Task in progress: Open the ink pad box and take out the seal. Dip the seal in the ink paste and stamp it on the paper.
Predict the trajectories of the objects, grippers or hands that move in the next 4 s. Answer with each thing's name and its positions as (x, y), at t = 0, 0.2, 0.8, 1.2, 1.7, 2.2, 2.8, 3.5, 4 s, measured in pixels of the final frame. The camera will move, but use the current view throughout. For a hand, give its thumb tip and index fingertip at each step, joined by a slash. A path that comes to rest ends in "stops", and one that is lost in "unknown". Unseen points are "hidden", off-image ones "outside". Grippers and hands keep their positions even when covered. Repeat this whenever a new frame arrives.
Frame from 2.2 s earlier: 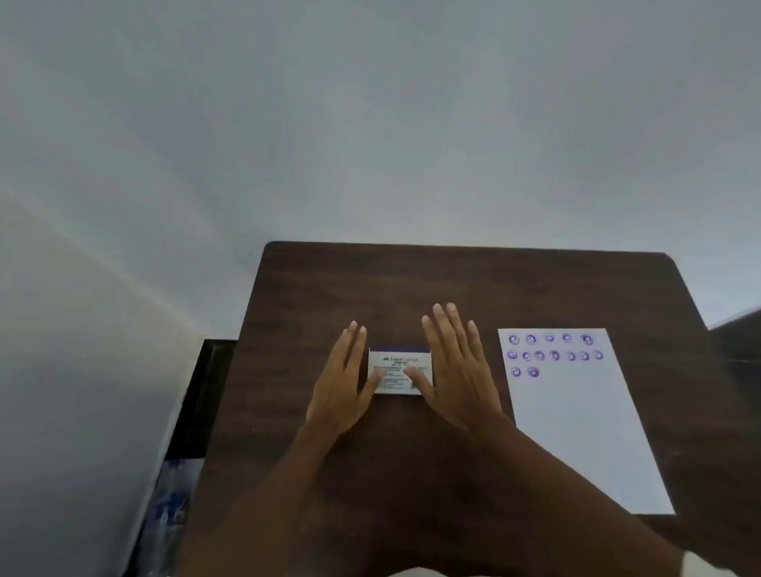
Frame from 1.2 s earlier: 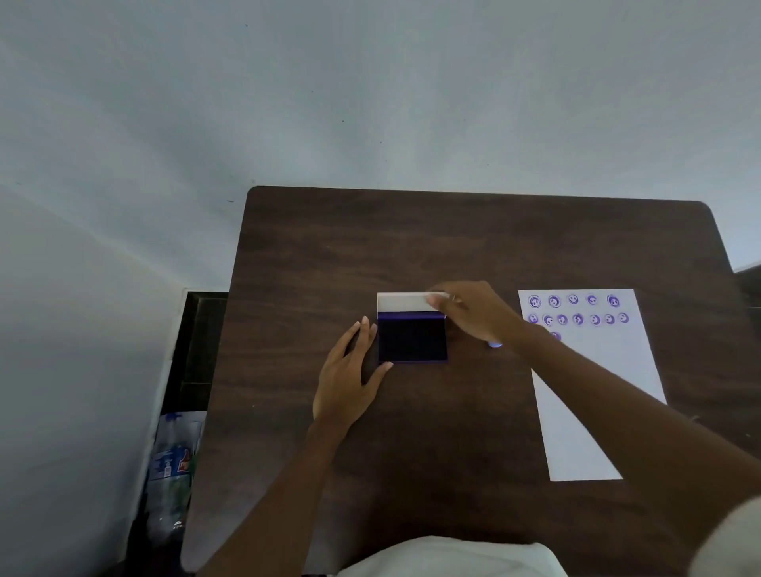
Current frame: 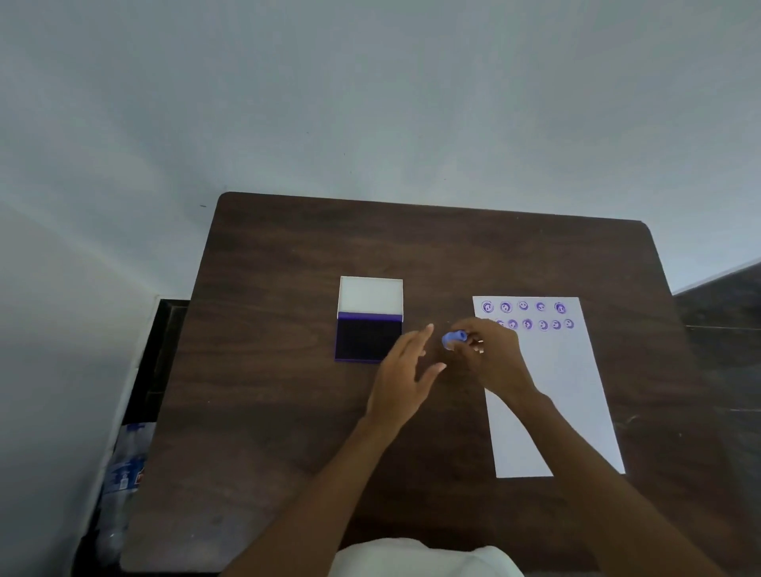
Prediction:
small blue seal stamp: (455, 338) (461, 340) (481, 337) (471, 338) (372, 328) (364, 329) (360, 333) (344, 336) (343, 326)
left hand: (443, 359)/(432, 327) (456, 357)/(446, 340) (448, 341)/(440, 334) (432, 341)/(422, 317) (348, 355)/(313, 313) (360, 365)/(332, 321) (357, 358)/(334, 320) stops
right hand: (452, 338)/(455, 331) (457, 339)/(461, 332) (479, 338)/(483, 328) (467, 338)/(470, 330) (367, 329)/(368, 321) (357, 332)/(362, 324) (364, 349)/(358, 328) (349, 360)/(344, 337) (347, 338)/(343, 321)

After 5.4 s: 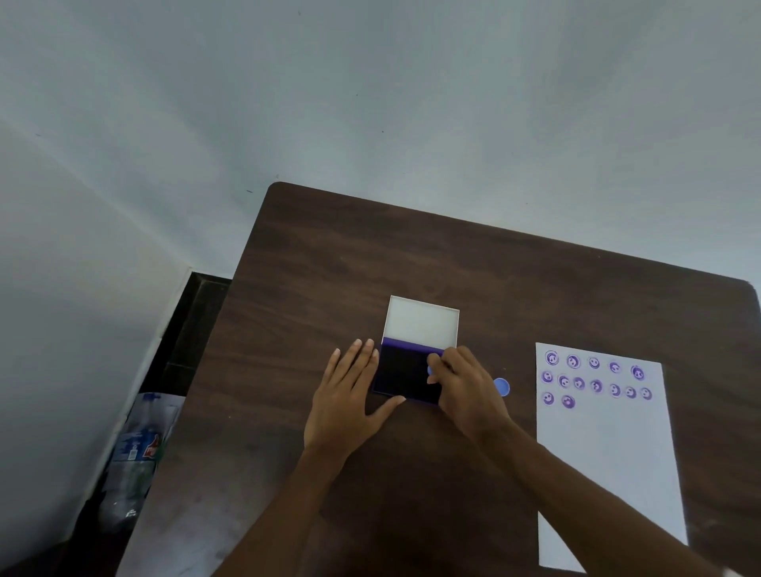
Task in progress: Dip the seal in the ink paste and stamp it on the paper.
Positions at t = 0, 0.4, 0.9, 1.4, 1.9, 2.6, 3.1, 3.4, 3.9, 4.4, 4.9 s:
small blue seal stamp: (430, 369) (461, 381) (621, 418) (593, 403) (585, 401) (586, 400) (715, 424) (626, 428) (433, 379) (417, 381) (564, 413)
left hand: (397, 393)/(372, 350) (402, 398)/(372, 349) (540, 487)/(536, 440) (544, 492)/(537, 439) (545, 491)/(536, 439) (550, 494)/(539, 442) (542, 482)/(537, 431) (498, 460)/(494, 429) (400, 415)/(371, 368) (411, 400)/(373, 347) (493, 461)/(486, 407)
right hand: (433, 396)/(430, 363) (460, 381)/(456, 379) (615, 420)/(624, 409) (582, 413)/(592, 396) (577, 421)/(586, 396) (588, 416)/(587, 394) (711, 422)/(708, 414) (622, 426)/(622, 416) (433, 388)/(430, 366) (419, 408)/(413, 375) (564, 418)/(565, 406)

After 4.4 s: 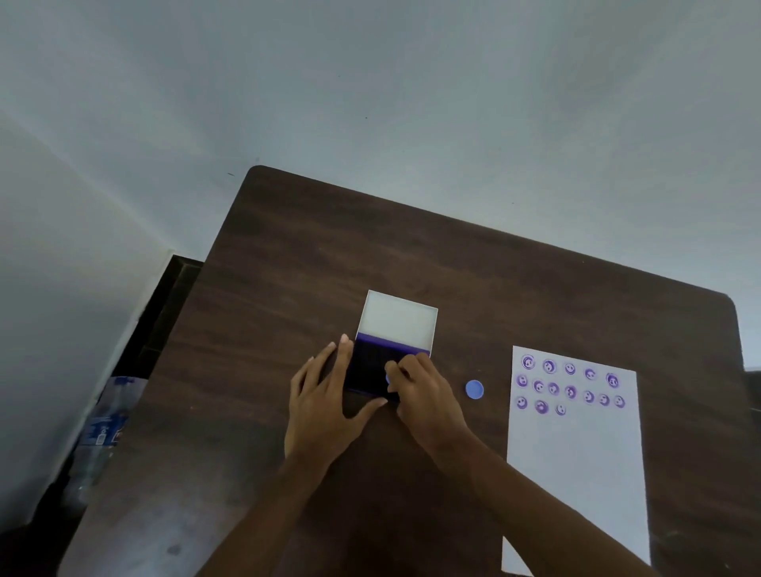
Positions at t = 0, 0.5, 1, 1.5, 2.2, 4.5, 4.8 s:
small blue seal stamp: (390, 377) (532, 415) (580, 409) (574, 406) (563, 407) (616, 442) (596, 445)
left hand: (381, 396)/(346, 340) (460, 463)/(456, 408) (511, 504)/(511, 454) (514, 505)/(511, 455) (514, 506)/(512, 457) (477, 436)/(480, 410) (475, 418)/(468, 378)
right hand: (391, 405)/(386, 371) (535, 422)/(536, 411) (580, 408)/(585, 401) (575, 406)/(580, 399) (560, 414)/(572, 399) (619, 443)/(612, 437) (608, 452)/(601, 440)

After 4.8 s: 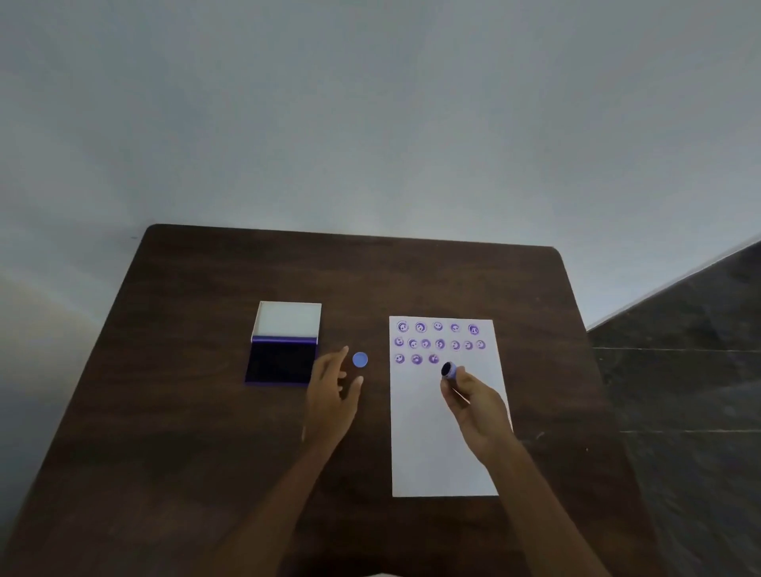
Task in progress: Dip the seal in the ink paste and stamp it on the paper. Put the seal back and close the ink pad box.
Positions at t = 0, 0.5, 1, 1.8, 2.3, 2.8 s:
small blue seal stamp: (451, 372) (367, 354) stops
left hand: (360, 379)/(349, 349) (356, 373)/(344, 359) (355, 372)/(345, 358) (351, 363)/(350, 352) (243, 330)/(237, 319) (239, 358)/(249, 349)
right hand: (452, 371)/(450, 366) (365, 359)/(370, 351) (363, 367)/(372, 356) (357, 364)/(360, 353) (310, 333)/(327, 316) (307, 383)/(312, 352)

